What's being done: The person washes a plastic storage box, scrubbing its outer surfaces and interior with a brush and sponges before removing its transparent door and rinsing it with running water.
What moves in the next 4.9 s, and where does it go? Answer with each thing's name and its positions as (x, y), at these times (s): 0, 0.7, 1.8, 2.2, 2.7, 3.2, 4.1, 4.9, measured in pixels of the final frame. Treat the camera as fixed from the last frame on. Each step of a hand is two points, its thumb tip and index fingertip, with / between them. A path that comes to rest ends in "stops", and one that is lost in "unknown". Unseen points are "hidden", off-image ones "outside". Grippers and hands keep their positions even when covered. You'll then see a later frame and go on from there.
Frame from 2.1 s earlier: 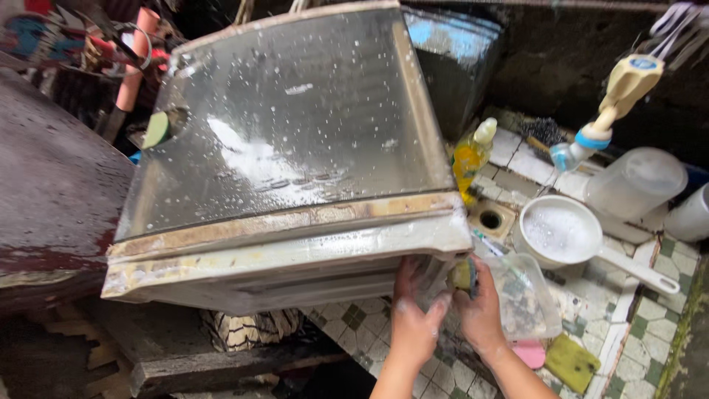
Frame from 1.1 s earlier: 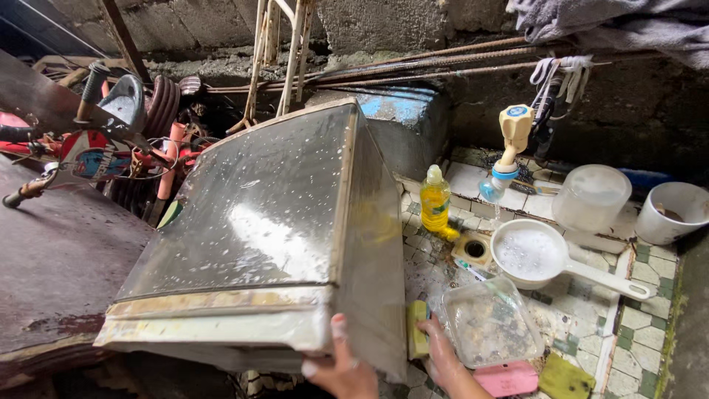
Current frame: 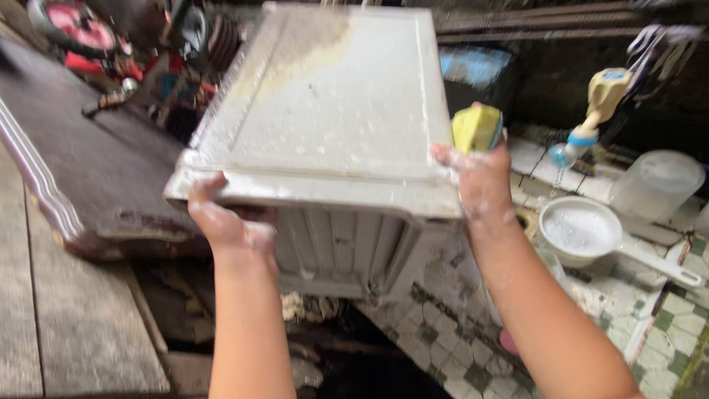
white plastic storage box: (321, 150) (298, 170) (312, 173) (313, 160) (301, 161) (300, 153) (304, 159) (300, 150)
yellow sponge with scouring pad: (476, 127) hidden (263, 241) (283, 266) (271, 256) (273, 261) (275, 219) (337, 240)
left hand: (214, 173)/(219, 157) (192, 189)/(216, 181) (187, 235)/(190, 221) (174, 248)/(209, 220) (177, 253)/(210, 224) (203, 237)/(207, 224) (217, 239)/(215, 227) (233, 238)/(220, 235)
right hand: (438, 151)/(471, 105) (392, 104)/(400, 86) (267, 268)/(274, 241) (288, 277)/(286, 263) (273, 267)/(260, 256) (274, 271)/(263, 254) (288, 242)/(281, 230) (341, 267)/(327, 253)

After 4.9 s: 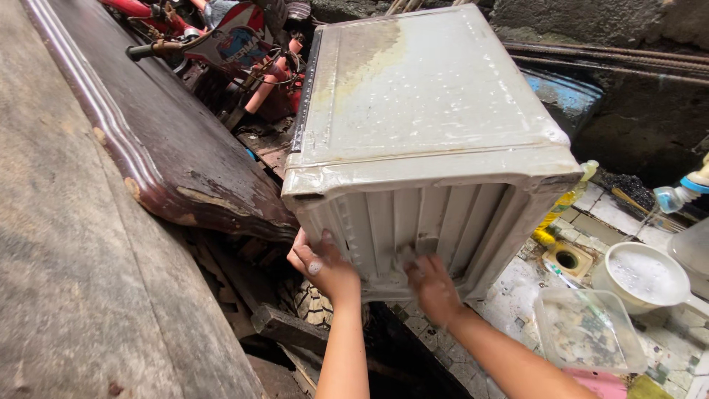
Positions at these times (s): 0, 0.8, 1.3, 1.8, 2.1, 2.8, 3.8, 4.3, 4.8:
white plastic storage box: (419, 150) (402, 154) (405, 160) (426, 172) (436, 178) (410, 179) (364, 164) (406, 137) (395, 140)
yellow sponge with scouring pad: (415, 252) (435, 217) (437, 212) (438, 275) (411, 283) (465, 282) (603, 253) (510, 227) (530, 140)
left hand: (325, 233)/(307, 228) (320, 237)/(303, 237) (330, 249)/(324, 260) (346, 268)/(336, 269) (354, 269)/(340, 262) (355, 276)/(338, 264) (498, 296)/(476, 278) (504, 252)/(485, 244) (493, 247)/(485, 239)
right hand: (417, 281)/(404, 264) (433, 240)/(450, 216) (432, 234)/(441, 223) (441, 297)/(437, 277) (404, 294)/(408, 278) (471, 306)/(464, 292) (588, 248)/(596, 236) (517, 229)/(499, 216) (537, 165)/(530, 141)

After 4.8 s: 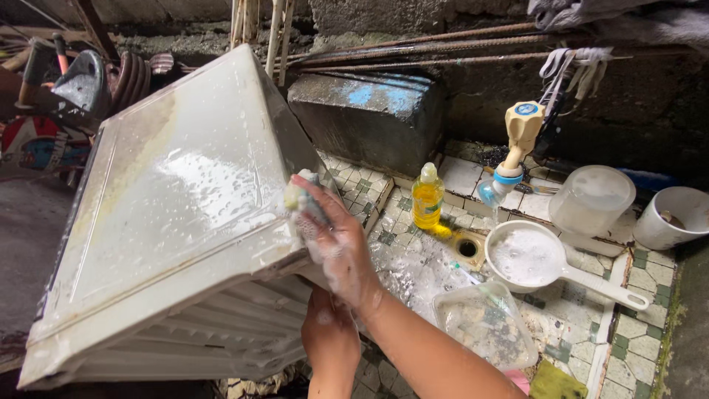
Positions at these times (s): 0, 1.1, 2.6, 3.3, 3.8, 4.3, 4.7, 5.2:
white plastic storage box: (183, 227) (248, 264) (238, 222) (214, 224) (270, 212) (240, 206) (265, 232) (258, 232)
yellow sponge with scouring pad: (301, 196) (253, 362) (393, 266) (386, 291) (408, 309) (412, 278) (473, 192) (451, 208)
left hand: (340, 299)/(332, 291) (192, 359)/(154, 356) (226, 352)/(202, 353) (249, 240)/(269, 199) (321, 208)/(333, 175) (241, 229)/(204, 181) (134, 302)/(54, 287) (183, 363)/(167, 358)
right hand: (314, 223)/(306, 195) (267, 376)/(249, 361) (395, 277)/(391, 251) (372, 314)/(388, 281) (398, 291)/(399, 295) (402, 267)/(410, 258) (444, 206)/(466, 182) (416, 223)/(444, 190)

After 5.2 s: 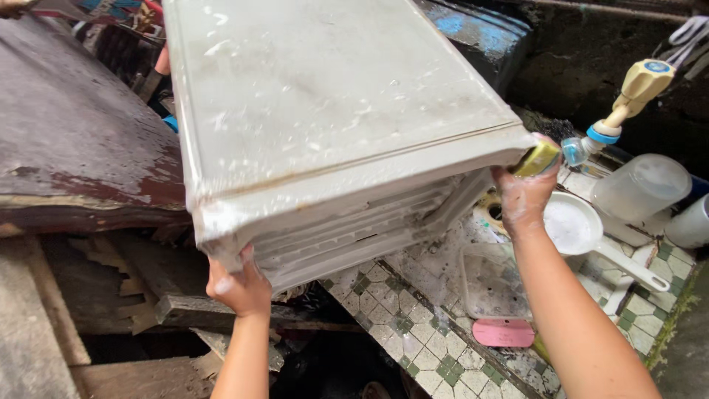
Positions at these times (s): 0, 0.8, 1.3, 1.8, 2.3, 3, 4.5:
white plastic storage box: (338, 133) (320, 149) (351, 149) (336, 151) (361, 155) (347, 124) (299, 145)
yellow sponge with scouring pad: (537, 157) (397, 223) (394, 224) (285, 276) (249, 264) (279, 285) (558, 185)
left hand: (239, 242)/(225, 234) (255, 258)/(252, 259) (261, 257)/(251, 255) (257, 261)/(245, 259) (250, 274)/(243, 258) (241, 277)/(229, 258) (250, 265)/(239, 254)
right hand: (493, 166)/(536, 137) (386, 240)/(389, 226) (384, 233)/(387, 221) (296, 274)/(293, 259) (261, 262)/(255, 248) (287, 290)/(270, 274) (559, 198)/(568, 174)

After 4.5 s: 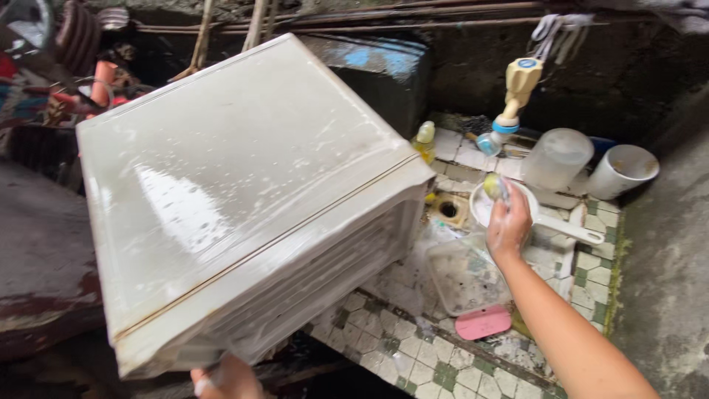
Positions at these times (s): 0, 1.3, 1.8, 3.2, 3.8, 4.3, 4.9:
white plastic storage box: (249, 205) (275, 208) (272, 223) (249, 211) (281, 212) (256, 240) (252, 228)
yellow sponge with scouring pad: (495, 188) (277, 316) (330, 286) (425, 224) hidden hidden hidden
left hand: (226, 344)/(211, 336) (262, 298)/(211, 280) (259, 298)/(217, 277) (242, 319)/(199, 302) (205, 382)/(206, 380) (216, 398)/(212, 397) (232, 372)/(221, 375)
right hand: (499, 200)/(500, 177) (289, 332)/(279, 314) (328, 297)/(326, 276) (406, 234)/(420, 199) (404, 180)/(409, 171) (342, 152)/(345, 120) (372, 166)/(373, 132)

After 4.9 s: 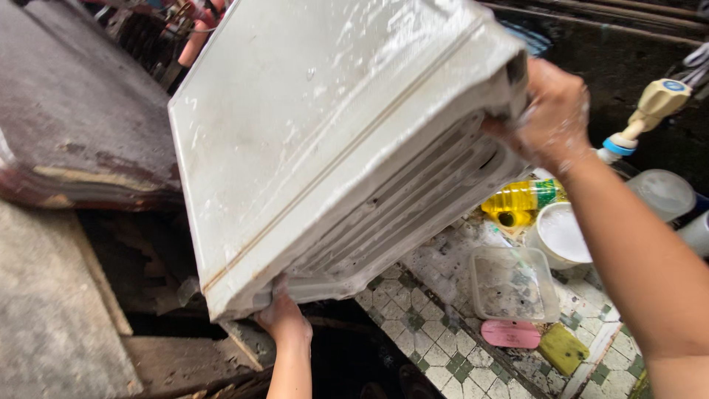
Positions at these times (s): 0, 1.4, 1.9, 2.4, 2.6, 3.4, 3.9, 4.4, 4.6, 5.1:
white plastic storage box: (343, 150) (341, 153) (319, 148) (328, 142) (327, 133) (277, 106) (278, 106) (319, 119) stops
yellow sponge with scouring pad: hidden (532, 165) (535, 174) (538, 184) (539, 189) (526, 237) (511, 278) (514, 311) (580, 320) (649, 97)
transparent box door: hidden hidden (630, 41) (630, 41) (640, 32) (628, 91) (611, 152) (559, 204) (596, 193) (512, 214)
left hand: (284, 274)/(272, 275) (436, 126)/(485, 48) (391, 144)/(400, 73) (309, 158)/(280, 95) (299, 170)/(246, 130) (172, 177)/(149, 158) (182, 151)/(166, 133) unknown
right hand: (478, 118)/(493, 82) (522, 163)/(521, 163) (445, 203)/(436, 202) (496, 186)/(495, 179) (516, 175)/(537, 165) (513, 224)/(541, 215) (505, 262)/(528, 257) (514, 286)/(513, 290) (572, 293)/(582, 297) (639, 106)/(666, 98)

